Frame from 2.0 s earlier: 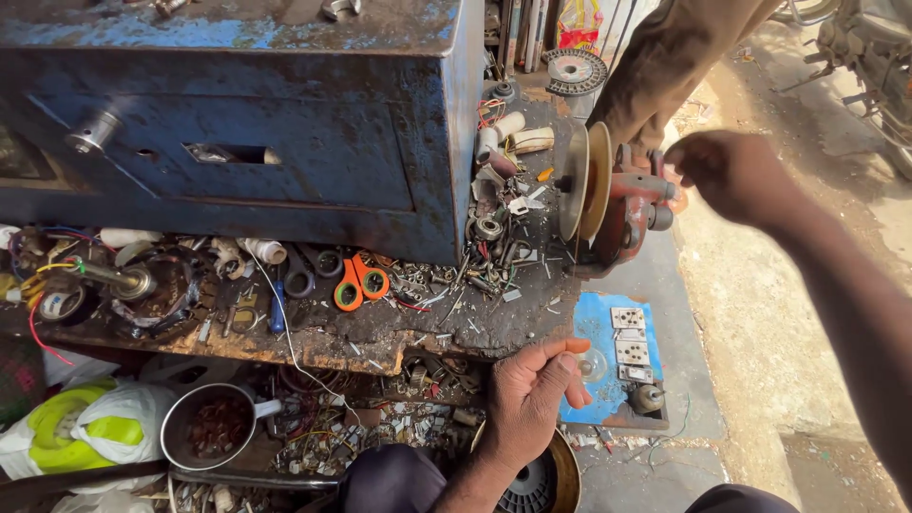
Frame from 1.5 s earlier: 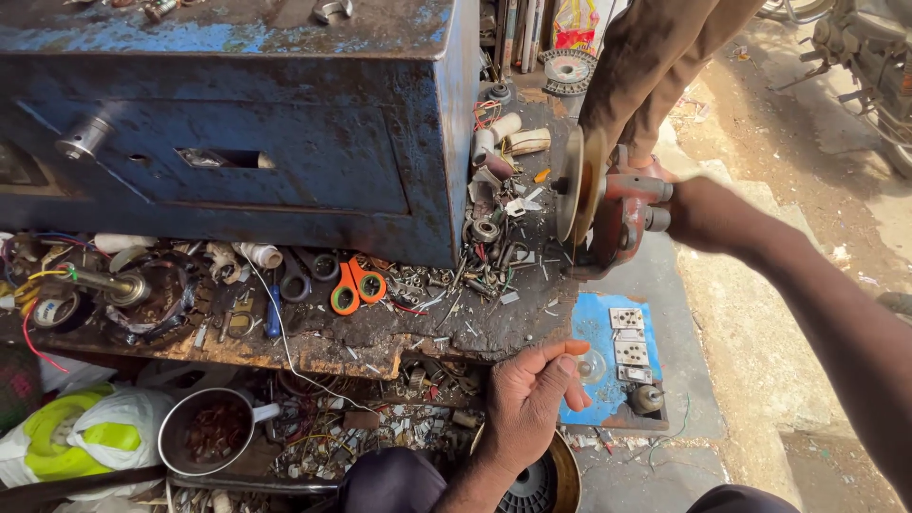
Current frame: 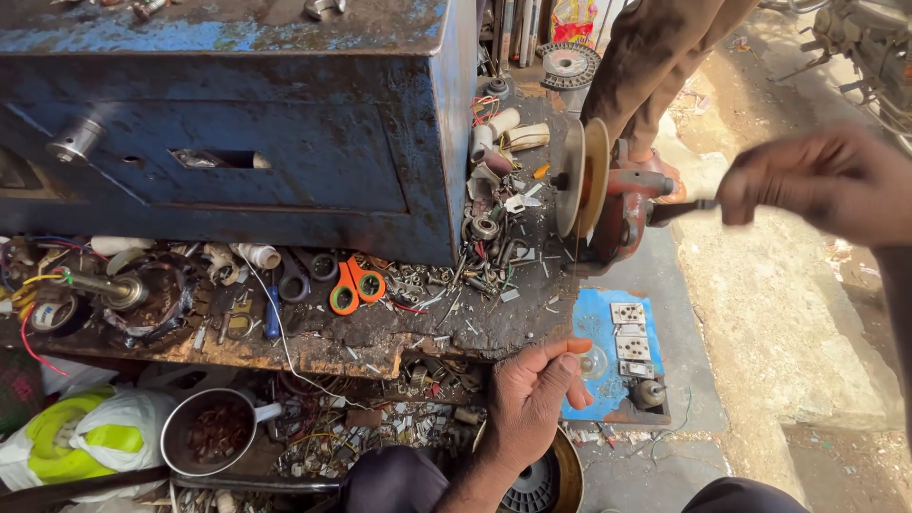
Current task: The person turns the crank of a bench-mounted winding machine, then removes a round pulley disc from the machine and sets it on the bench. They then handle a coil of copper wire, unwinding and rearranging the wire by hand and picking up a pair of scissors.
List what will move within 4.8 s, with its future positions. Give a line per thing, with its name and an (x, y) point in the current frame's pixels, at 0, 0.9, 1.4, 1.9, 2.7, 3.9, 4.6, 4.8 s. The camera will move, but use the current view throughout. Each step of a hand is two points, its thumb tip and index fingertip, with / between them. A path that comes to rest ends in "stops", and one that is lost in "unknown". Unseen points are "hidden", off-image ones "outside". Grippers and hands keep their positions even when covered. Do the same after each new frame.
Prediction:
metal crank handle: (681, 209) (657, 218) (653, 250) (647, 244) (683, 203) (677, 170) (651, 250) (643, 241)
right hand: (740, 180)/(724, 195) (643, 241)/(645, 235) (659, 294)/(655, 299) (650, 283)/(647, 281) (735, 187)/(730, 199) (718, 141)/(719, 134) (657, 307)/(644, 302) (642, 286)/(631, 278)

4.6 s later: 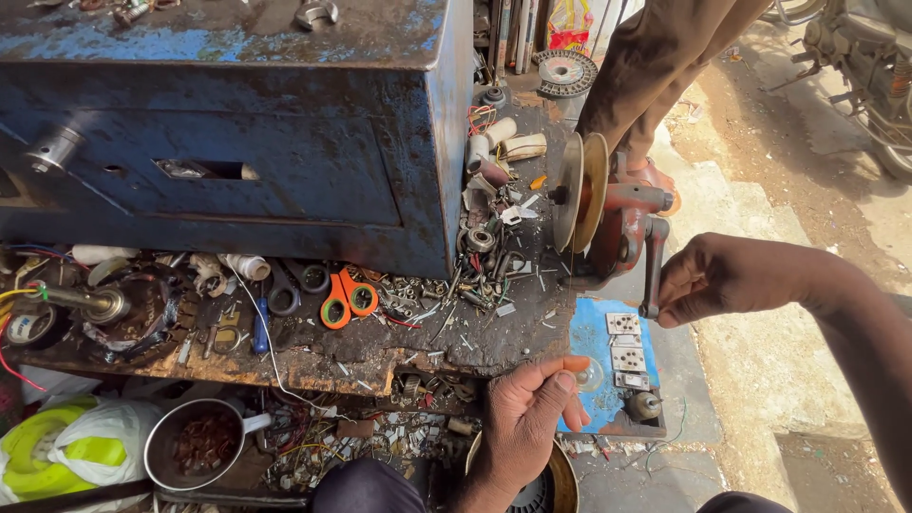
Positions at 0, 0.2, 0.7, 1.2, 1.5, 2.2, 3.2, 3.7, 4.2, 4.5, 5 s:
metal crank handle: (653, 268) (643, 256) (669, 186) (678, 240) (671, 264) (663, 278) (663, 278) (663, 278) (663, 278) (663, 278) (644, 246)
round double-flanged pulley disc: (580, 192) (576, 193) (578, 195) (579, 192) (580, 192) (588, 188) (574, 193) (574, 189) (581, 180) (574, 180) (576, 173)
thin copper wire: (571, 301) (569, 301) (570, 305) (567, 302) (569, 303) (572, 303) (573, 316) stops
left hand: (567, 378)/(586, 366) (564, 377)/(584, 365) (566, 380)/(585, 369) (564, 376)/(582, 363) (568, 378)/(586, 365) (581, 388)/(596, 375) (562, 414)/(571, 394) (552, 414)/(561, 396) (566, 418)/(574, 401) (565, 423)/(571, 404) (571, 421)/(579, 403)
right hand: (659, 328)/(645, 321) (642, 302)/(630, 293) (702, 158)/(698, 141) (728, 258)/(723, 247) (712, 307)/(696, 294) (615, 275)/(640, 134) (601, 155)/(582, 93) (575, 160)/(566, 113) (601, 133)/(572, 111) (710, 199)/(705, 190) (648, 281)/(638, 269)

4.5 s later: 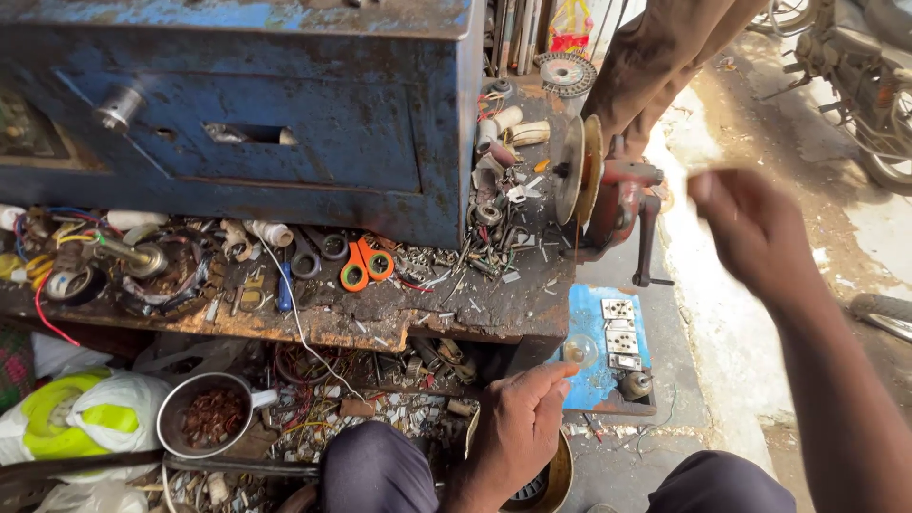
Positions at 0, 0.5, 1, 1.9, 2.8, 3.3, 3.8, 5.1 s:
metal crank handle: (646, 244) (640, 232) (665, 219) (652, 210) (652, 217) (650, 212) (650, 180) (643, 236)
left hand: (563, 382)/(569, 367) (568, 382)/(576, 368) (557, 350)/(569, 336) (562, 345)/(578, 335) stops
right hand: (700, 188)/(696, 183) (643, 271)/(633, 261) (741, 228)/(733, 237) (666, 164)/(660, 165) (647, 239)/(643, 241) (672, 188)/(664, 194) (687, 151)/(672, 159) (649, 270)/(636, 273)

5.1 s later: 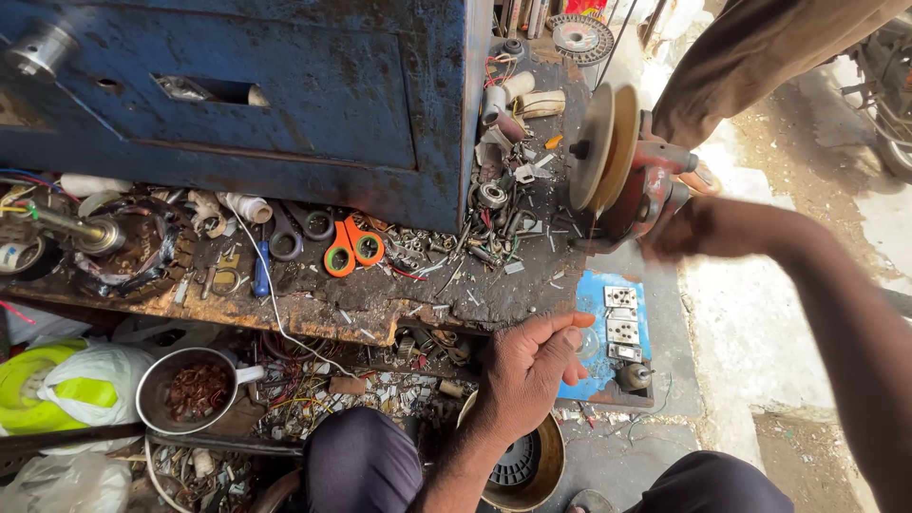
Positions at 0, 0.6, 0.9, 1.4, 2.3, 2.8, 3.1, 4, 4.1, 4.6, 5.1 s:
metal crank handle: (664, 218) (681, 191) (680, 219) (679, 224) (706, 183) (704, 167) (681, 194) (668, 228) (675, 196) (677, 199) (665, 230)
right hand: (663, 253)/(649, 255) (682, 183)/(685, 181) (719, 274)/(707, 271) (714, 281)/(704, 273) (785, 139)/(757, 166) (792, 105)/(768, 134) (673, 202)/(659, 197) (665, 282)/(648, 273) (655, 218)/(650, 209) (665, 221)/(682, 223) (676, 269)/(671, 272)

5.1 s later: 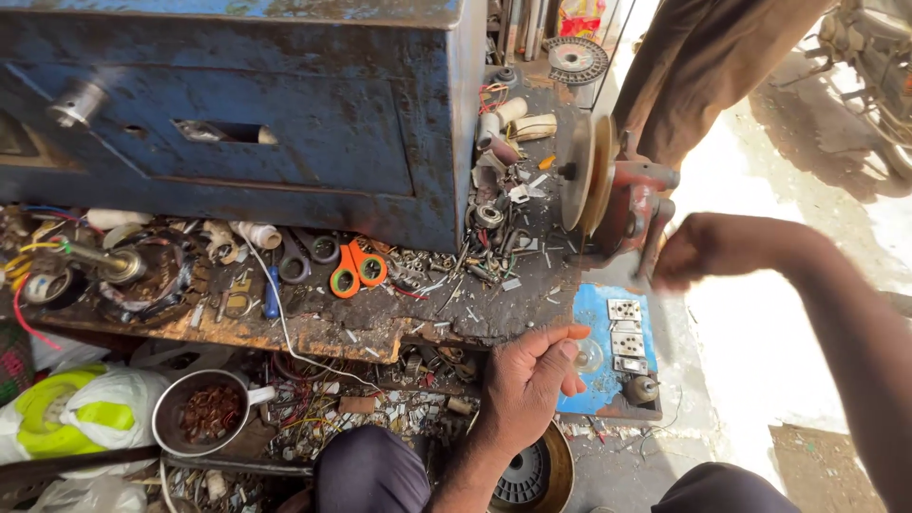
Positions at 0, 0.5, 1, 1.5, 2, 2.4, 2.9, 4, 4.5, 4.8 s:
metal crank handle: (653, 242) (655, 247) (655, 242) (662, 243) (671, 240) (681, 176) (674, 172) (684, 217) (684, 209) (665, 209)
right hand: (665, 280)/(661, 283) (666, 282)/(659, 286) (663, 281)/(656, 286) (688, 292)/(680, 291) (704, 293)/(694, 285) (741, 134)/(731, 144) (724, 126)/(708, 131) (730, 197)/(722, 214) (737, 183)/(728, 200) (668, 202)/(664, 204)

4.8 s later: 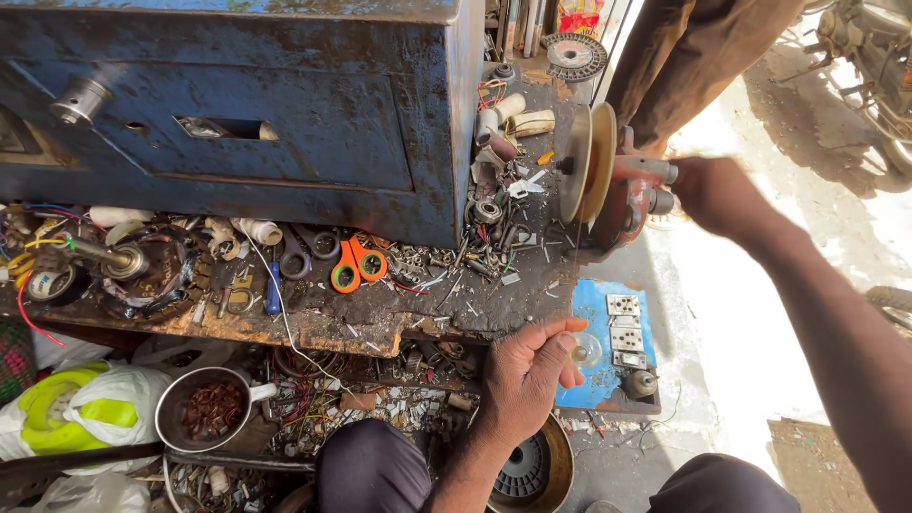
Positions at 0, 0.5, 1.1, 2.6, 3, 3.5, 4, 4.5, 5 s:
metal crank handle: (663, 200) (659, 207) (661, 238) stops
left hand: (567, 339)/(584, 328) (569, 338)/(585, 326) (564, 335)/(582, 324) (552, 148)/(551, 140) (548, 158)/(557, 131) (624, 175)/(632, 128) (554, 142)/(558, 127) (525, 139)/(518, 115) (546, 141)/(551, 145)
right hand: (666, 193)/(662, 194) (654, 237)/(649, 242) (669, 213)/(677, 152) (565, 222)/(567, 92) (567, 223)/(569, 94) (568, 204)/(558, 94) (561, 220)/(569, 87) stops

